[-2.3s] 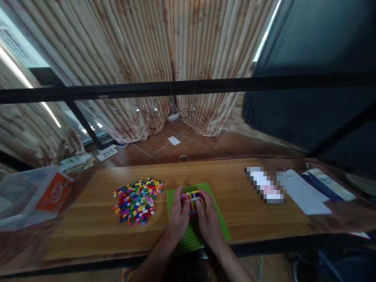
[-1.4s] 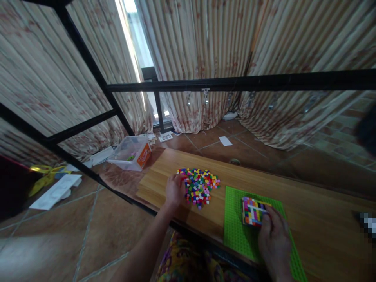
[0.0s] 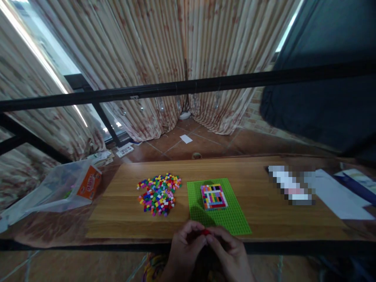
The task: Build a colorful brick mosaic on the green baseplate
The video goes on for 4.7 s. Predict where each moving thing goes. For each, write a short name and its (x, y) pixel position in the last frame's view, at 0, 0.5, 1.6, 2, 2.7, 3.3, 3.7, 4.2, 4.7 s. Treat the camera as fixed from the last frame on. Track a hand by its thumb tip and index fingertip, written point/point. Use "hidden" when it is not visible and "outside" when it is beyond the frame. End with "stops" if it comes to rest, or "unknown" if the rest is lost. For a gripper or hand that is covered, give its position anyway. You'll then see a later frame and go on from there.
small red brick: (206, 233) (211, 235) (172, 207) (170, 210) stops
small red brick: hidden hidden hidden hidden (178, 191) (208, 182) (202, 187) stops
left hand: (208, 238)/(204, 234) (213, 239)/(210, 239) (168, 217)/(174, 213) (165, 217)/(168, 209) stops
right hand: (207, 237)/(204, 234) (213, 235)/(209, 241) (179, 201)/(176, 204) (172, 184)/(169, 182) (178, 194)/(178, 190) (211, 183)/(206, 181) (205, 186)/(201, 189) stops

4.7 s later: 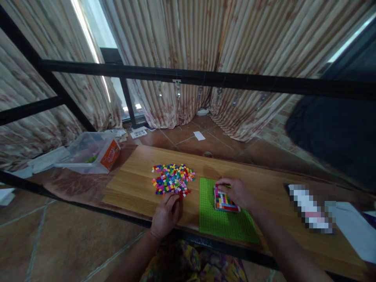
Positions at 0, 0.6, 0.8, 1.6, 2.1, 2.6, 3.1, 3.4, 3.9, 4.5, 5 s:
long red brick: hidden hidden hidden (189, 173) (191, 197) (209, 216) (239, 196) (233, 194) (196, 204) (189, 201) (189, 201)
left hand: (177, 202)/(181, 198) (178, 203)/(182, 198) (178, 204)/(182, 198) (178, 203)/(182, 198) (179, 201)/(179, 192) (204, 215)/(204, 213) (203, 211)/(205, 211) (199, 211)/(202, 211) (177, 206)/(180, 203) (178, 200)/(182, 200) (179, 201)/(181, 201)
right hand: (220, 186)/(215, 186) (188, 174)/(185, 174) (190, 178)/(187, 180) (193, 175)/(192, 176) (198, 201)/(193, 200) (210, 219)/(203, 218) (243, 198)/(238, 196) (237, 197)/(231, 195) (200, 207)/(196, 207) (197, 197)/(191, 198) (192, 192)/(188, 195)

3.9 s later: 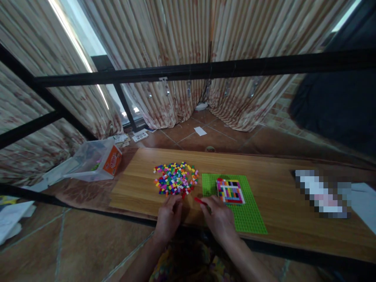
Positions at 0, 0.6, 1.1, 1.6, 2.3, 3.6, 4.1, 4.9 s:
left hand: (180, 204)/(184, 201) (181, 198)/(185, 198) (182, 199)/(185, 199) (183, 199)/(185, 197) (183, 199)/(186, 197) (192, 204)/(194, 198) (185, 203)/(188, 200) (185, 204)/(189, 201)
right hand: (204, 203)/(200, 203) (199, 194)/(194, 195) (195, 189)/(191, 192) (229, 177)/(225, 178) (225, 178)/(219, 180) (224, 195)/(220, 193) (222, 182)/(220, 181) (222, 180)/(220, 181)

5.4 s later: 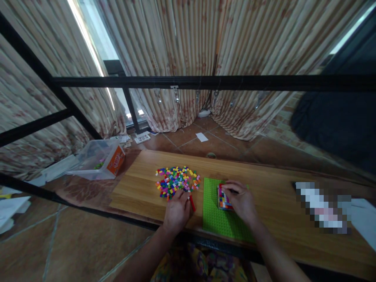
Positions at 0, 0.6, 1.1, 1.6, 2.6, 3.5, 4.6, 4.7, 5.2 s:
small red brick: hidden hidden hidden hidden hidden hidden (208, 224) (211, 221) (221, 189)
left hand: (187, 200)/(192, 195) (187, 196)/(192, 195) (207, 201)/(205, 203) (219, 208)/(218, 211) (188, 203)/(189, 203) (184, 199)/(187, 200) (209, 220)/(206, 216) (205, 217)/(203, 215) (194, 212)/(193, 211)
right hand: (224, 188)/(221, 188) (240, 191)/(235, 189) (210, 206)/(205, 199) (221, 210)/(215, 209) (226, 186)/(224, 184) (227, 187)/(225, 183) (210, 225)/(207, 230) (212, 222)/(209, 225) (223, 189)/(220, 190)

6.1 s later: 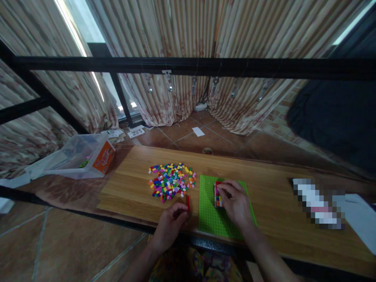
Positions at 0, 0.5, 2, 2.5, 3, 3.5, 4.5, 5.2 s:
small red brick: hidden hidden hidden (194, 201) (216, 205) (223, 189) (220, 185) hidden
left hand: (188, 214)/(189, 212) (188, 214)/(189, 213) (172, 195)/(175, 193) (193, 204)/(197, 203) (212, 208)/(218, 206) (212, 199)/(215, 188) (212, 203)/(219, 187) (163, 210)/(168, 202)
right hand: (219, 188)/(216, 189) (220, 189)/(216, 190) (181, 191)/(177, 193) (197, 201)/(192, 206) (218, 207)/(211, 208) (226, 190)/(222, 189) (220, 186)/(218, 184) (185, 199)/(180, 197)

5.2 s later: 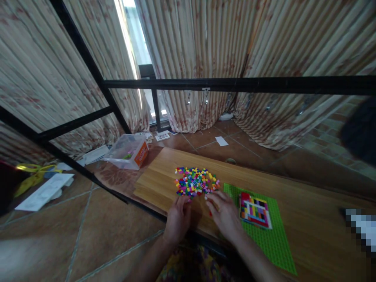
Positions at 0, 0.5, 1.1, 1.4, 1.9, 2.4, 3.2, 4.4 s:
small white brick: hidden hidden hidden hidden (201, 193) (210, 198) (265, 214) (217, 210)
left hand: (188, 206)/(192, 201) (189, 205)/(189, 197) (189, 203)/(189, 195) (190, 203)/(192, 195) (199, 197)/(199, 194) (212, 202)/(210, 203) (202, 191)/(204, 193) (184, 199)/(186, 196)
right hand: (209, 201)/(204, 198) (205, 201)/(201, 200) (200, 195)/(200, 193) (201, 196)/(202, 196) (205, 188)/(201, 196) (212, 198)/(209, 203) (269, 221)/(261, 216) (220, 211)/(213, 210)

